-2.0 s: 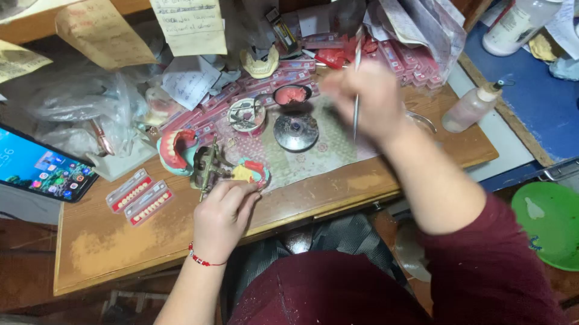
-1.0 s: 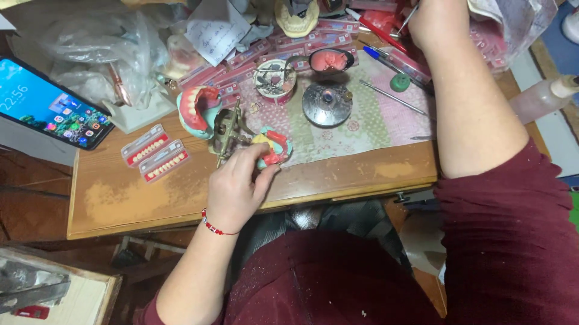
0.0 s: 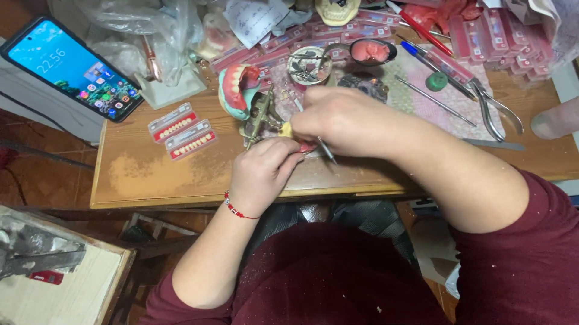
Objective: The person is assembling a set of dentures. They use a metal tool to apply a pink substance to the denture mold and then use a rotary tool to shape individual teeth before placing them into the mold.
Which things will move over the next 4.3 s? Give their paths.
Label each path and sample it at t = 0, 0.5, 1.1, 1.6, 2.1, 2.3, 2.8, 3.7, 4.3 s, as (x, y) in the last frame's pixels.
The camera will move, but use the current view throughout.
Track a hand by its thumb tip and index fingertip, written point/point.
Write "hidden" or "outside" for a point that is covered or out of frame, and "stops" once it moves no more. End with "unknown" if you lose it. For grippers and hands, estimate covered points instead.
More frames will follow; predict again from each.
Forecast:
metal wax spatula: (315, 132) (301, 123) (420, 34) (414, 50) (301, 131) (296, 119) (410, 37) (447, 61) (434, 129)
right hand: (312, 137)/(312, 134) (299, 144)/(306, 136) (388, 26)/(416, 39) (385, 43)/(416, 45) (296, 144)/(304, 137) (294, 139)/(304, 132) (385, 37)/(412, 38) (435, 37)/(450, 41) (412, 148)/(416, 105)

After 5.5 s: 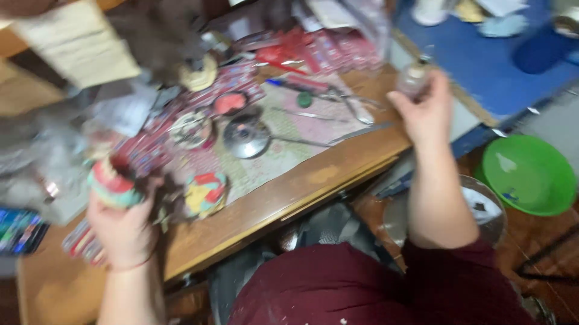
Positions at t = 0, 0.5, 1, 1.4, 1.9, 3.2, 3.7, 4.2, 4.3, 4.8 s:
metal wax spatula: (299, 142) (299, 142) (299, 142) (299, 142) (299, 142) (292, 102) (289, 103) (288, 103) (290, 102) (295, 114)
hinged articulator with upper and lower denture molds: (163, 193) (148, 200) (149, 201) (151, 202) (147, 212) (162, 185) stops
translucent plastic bottle with nozzle: (414, 81) (231, 199) (221, 197) (233, 194) (417, 90) (384, 86) stops
left hand: (149, 190)/(123, 169) (114, 190)/(99, 188) (120, 192)/(100, 180) (118, 190)/(106, 185) (134, 202)/(76, 187) (151, 175)/(103, 150) (158, 180)/(113, 154) (158, 181)/(112, 155) (157, 180)/(112, 156) (154, 180)/(107, 156)
right hand: (389, 97)/(422, 70) (246, 213)/(253, 168) (237, 215)/(241, 175) (246, 214)/(248, 173) (410, 88)/(418, 79) (287, 94)/(279, 95) (289, 89)/(277, 99) (299, 86)/(281, 97) (299, 87)/(282, 97) (301, 95)/(290, 107)

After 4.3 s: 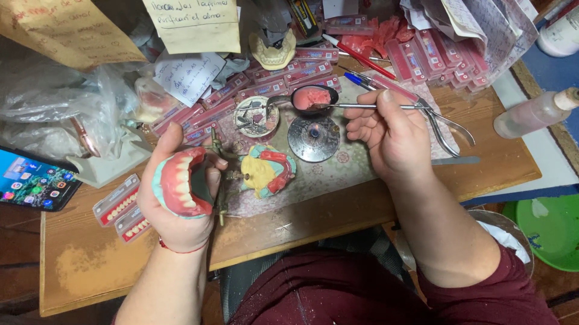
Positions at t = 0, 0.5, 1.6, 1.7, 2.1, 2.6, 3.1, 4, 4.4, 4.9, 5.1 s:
metal wax spatula: (369, 107) (371, 120) (363, 122) (363, 121) (344, 151) (336, 164) (335, 177) (336, 178) (354, 152) (359, 145) (364, 118)
hinged articulator with upper and lower denture molds: (223, 174) (221, 173) (216, 174) (215, 175) (219, 175) (216, 176) (211, 172) (211, 172) (209, 171) (215, 167) (217, 166)
left hand: (220, 169)/(179, 133) (217, 169)/(174, 133) (205, 170)/(173, 142) (200, 170)/(171, 143) (208, 170)/(177, 144) (213, 168)/(181, 139) (212, 160)/(170, 131) (211, 158)/(168, 128) (203, 158)/(162, 127) (205, 156)/(159, 119) (209, 157)/(164, 123)
right hand: (388, 93)/(364, 100) (387, 102)/(369, 113) (376, 108)/(359, 115) (376, 108)/(358, 116) (351, 140)/(337, 148) (339, 159)/(327, 162) (333, 174)/(324, 172) (331, 175)/(322, 172) (358, 132)/(353, 149) (357, 128)/(347, 150) (374, 108)/(351, 114)

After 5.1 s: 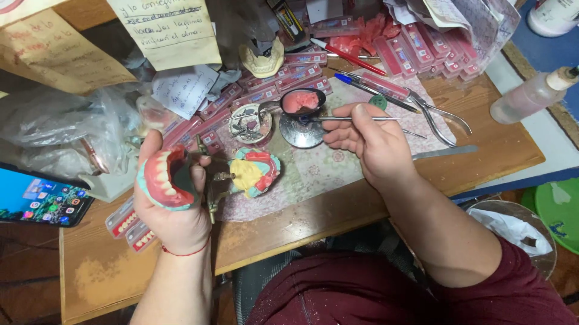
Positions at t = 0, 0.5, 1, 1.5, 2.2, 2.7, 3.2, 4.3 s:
right hand: (360, 108)/(339, 115) (358, 111)/(336, 113) (358, 110)/(338, 112) (366, 112)/(348, 116) (358, 116)/(345, 114) (359, 116)/(345, 113) (365, 105)/(347, 106) (362, 108)/(343, 112)

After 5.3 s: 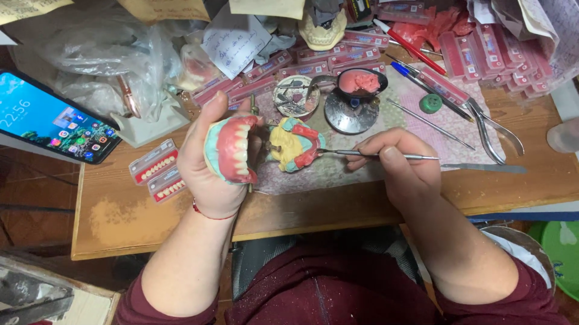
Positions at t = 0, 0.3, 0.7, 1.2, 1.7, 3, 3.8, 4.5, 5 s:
metal wax spatula: (378, 154) (378, 160) (376, 167) (376, 164) (374, 169) (428, 100) (375, 156) (377, 168) (375, 170)
left hand: (251, 137)/(224, 104) (257, 136)/(221, 98) (254, 133)/(213, 96) (250, 132)/(210, 93) (249, 131)/(211, 93) (251, 131)/(212, 86) stops
right hand: (388, 151)/(368, 151) (385, 157)/(367, 157) (384, 164)/(368, 163) (381, 161)/(363, 161) (377, 165)/(361, 163) (449, 91)/(424, 92) (386, 151)/(368, 149) (380, 164)/(367, 163) (376, 167)/(365, 165)

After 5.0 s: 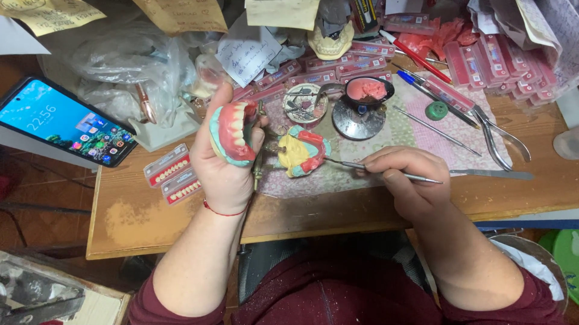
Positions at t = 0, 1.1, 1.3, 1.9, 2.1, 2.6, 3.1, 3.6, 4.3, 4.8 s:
metal wax spatula: (384, 172) (391, 150) (389, 148) (374, 159) (417, 138) (471, 115) (393, 139) (402, 159) stops
hinged articulator with upper and lower denture molds: (261, 146) (264, 147) (263, 146) (264, 146) (264, 145) (274, 149) (272, 151) (267, 152) (300, 181) (303, 181)
left hand: (262, 130)/(226, 88) (264, 131)/(229, 88) (264, 130)/(230, 91) (266, 130)/(234, 92) (265, 129)/(233, 88) (276, 133)/(262, 95) (275, 132)/(264, 91) (267, 125)/(260, 99) (300, 167)/(309, 139) (294, 170)/(307, 145)
right hand: (384, 170)/(373, 168) (402, 144)/(393, 142) (402, 143)/(387, 144) (383, 157)/(366, 155) (415, 136)/(395, 134) (464, 118)/(450, 104) (407, 144)/(405, 134) (327, 216)/(327, 155) (331, 230)/(319, 141) (335, 222)/(320, 147)

